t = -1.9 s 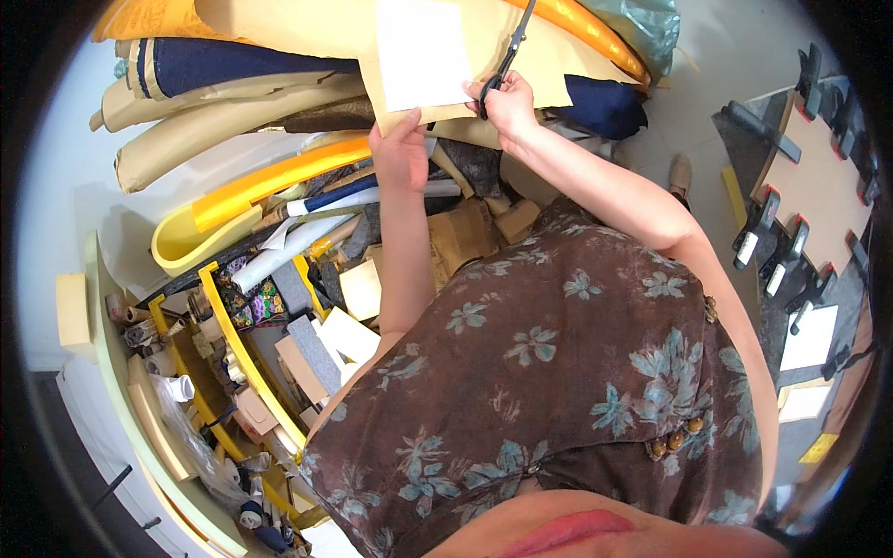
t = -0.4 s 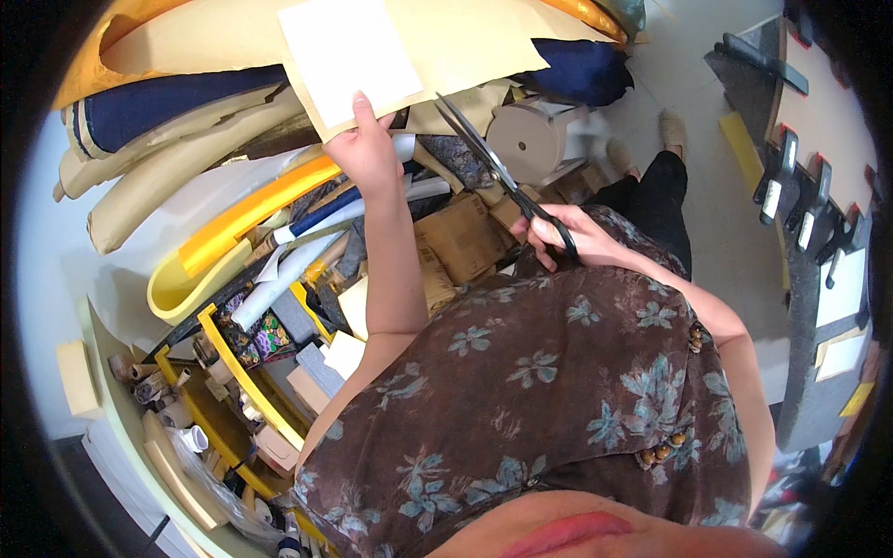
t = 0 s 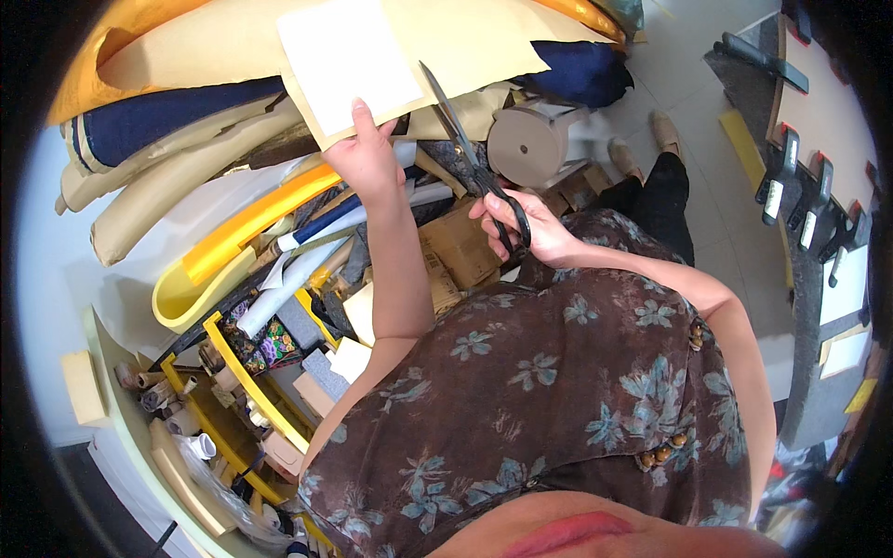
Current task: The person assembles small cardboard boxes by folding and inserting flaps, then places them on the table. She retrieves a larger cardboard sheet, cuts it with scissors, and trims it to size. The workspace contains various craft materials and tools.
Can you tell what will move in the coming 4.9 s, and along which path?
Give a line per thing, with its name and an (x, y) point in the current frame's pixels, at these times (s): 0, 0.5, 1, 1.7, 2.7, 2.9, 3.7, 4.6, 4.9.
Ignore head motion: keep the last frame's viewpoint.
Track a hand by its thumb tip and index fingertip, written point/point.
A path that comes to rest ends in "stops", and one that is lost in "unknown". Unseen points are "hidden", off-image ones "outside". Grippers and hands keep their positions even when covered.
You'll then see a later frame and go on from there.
large black scissors: (477, 169) (479, 168) (481, 170) (486, 177) (476, 154) (470, 147) (449, 106) (474, 25) (472, 11)
white rectangular card: (347, 64) (350, 62) (349, 65) (349, 67) (348, 67) (348, 67) (348, 72) (345, 86) (327, 129)
tan-backed fabric piece: (350, 75) (352, 73) (352, 76) (352, 78) (351, 78) (352, 79) (352, 80) (346, 90) (330, 132)
large tan-backed yellow fabric sheet: (446, 35) (448, 35) (446, 37) (446, 40) (447, 36) (449, 36) (445, 26) (272, 26) (259, 61)
left hand: (358, 100)/(343, 90) (358, 100)/(348, 93) (359, 98)/(352, 92) (363, 101)/(348, 95) (362, 104)/(353, 101) (360, 105)/(352, 101) (355, 113)/(352, 107) (349, 137)/(348, 133) (332, 173)/(333, 171)
right hand: (487, 197)/(478, 219) (488, 202)/(491, 224) (491, 203)/(495, 225) (496, 211)/(494, 231) (480, 188)/(492, 211) (474, 179)/(483, 206) (449, 121)/(448, 148) (505, 57)/(500, 54) (508, 23)/(488, 16)

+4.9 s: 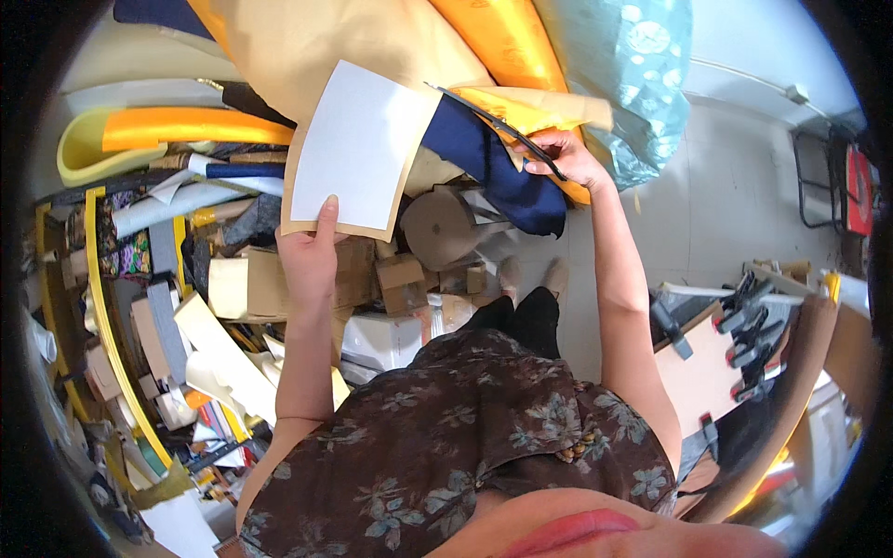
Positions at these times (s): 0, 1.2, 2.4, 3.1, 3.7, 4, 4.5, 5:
large black scissors: (513, 133) (494, 138) (486, 140) (475, 129) (494, 120) (499, 235) (364, 262) (355, 244)
white rectangular card: (357, 148) (341, 175) (344, 178) (351, 182) (363, 178) (394, 152) (429, 131) (453, 124)
tan-backed fabric piece: (357, 152) (342, 179) (344, 181) (353, 183) (367, 177) (391, 152) (424, 129) (450, 122)
large tan-backed yellow fabric sheet: (363, 35) (324, 55) (307, 54) (287, 59) (229, 79) (268, 65) (272, 84) (337, 50)
left hand: (338, 191)/(332, 182) (311, 233)/(307, 225) (309, 235)/(308, 228) (317, 239)/(317, 237) (332, 228)/(332, 216) (364, 200)/(370, 192) (394, 202)/(390, 190) (405, 203)/(407, 178)
right hand: (528, 163)/(519, 144) (517, 183)/(504, 167) (513, 187)/(499, 173) (499, 179)/(484, 163) (520, 181)/(513, 156) (502, 313)/(486, 293) (376, 321)/(356, 323) (343, 291)/(324, 293)

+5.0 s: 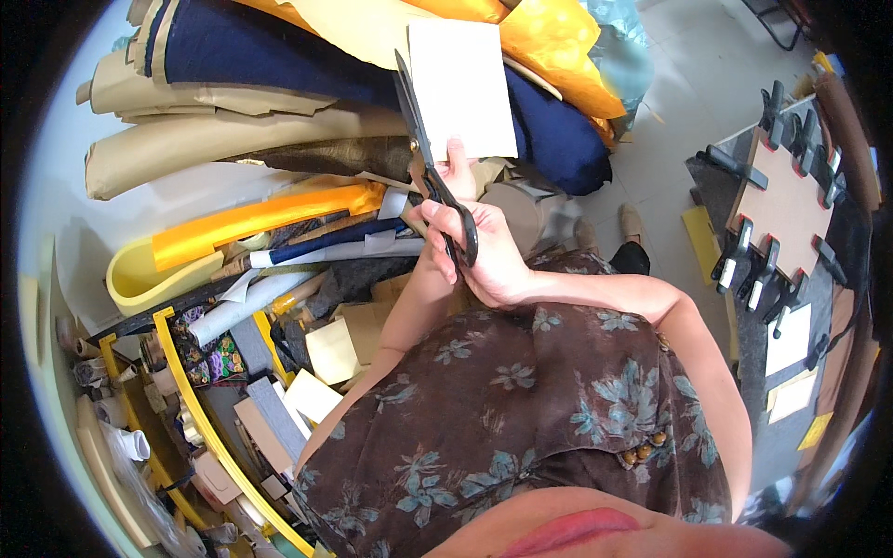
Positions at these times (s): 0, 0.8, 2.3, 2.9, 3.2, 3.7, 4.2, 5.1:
large black scissors: (428, 167) (424, 175) (426, 153) (428, 141) (421, 120) (423, 104) (670, 237) (738, 355)
white rectangular card: (459, 88) (462, 94) (461, 92) (462, 92) (460, 88) (467, 92) (593, 150) (724, 306)
tan-backed fabric piece: (456, 88) (458, 93) (459, 92) (459, 91) (458, 88) (466, 92) (588, 147) (723, 307)
large tan-backed yellow fabric sheet: (367, 25) (370, 21) (373, 14) (372, 14) (370, 11) (499, 1) stops
left hand: (456, 160)/(449, 146) (460, 139)/(451, 122) (456, 163)/(449, 148) (456, 161)/(450, 148) (458, 159)/(452, 145) (457, 159)/(452, 146) (555, 172)/(556, 162) (665, 240)/(659, 242)
right hand: (433, 207)/(418, 225) (421, 204)/(404, 220) (426, 196)/(433, 163) (424, 164)/(416, 175) (414, 144)/(407, 161) (415, 131)/(404, 150) (647, 267)/(651, 263) (713, 337)/(715, 348)

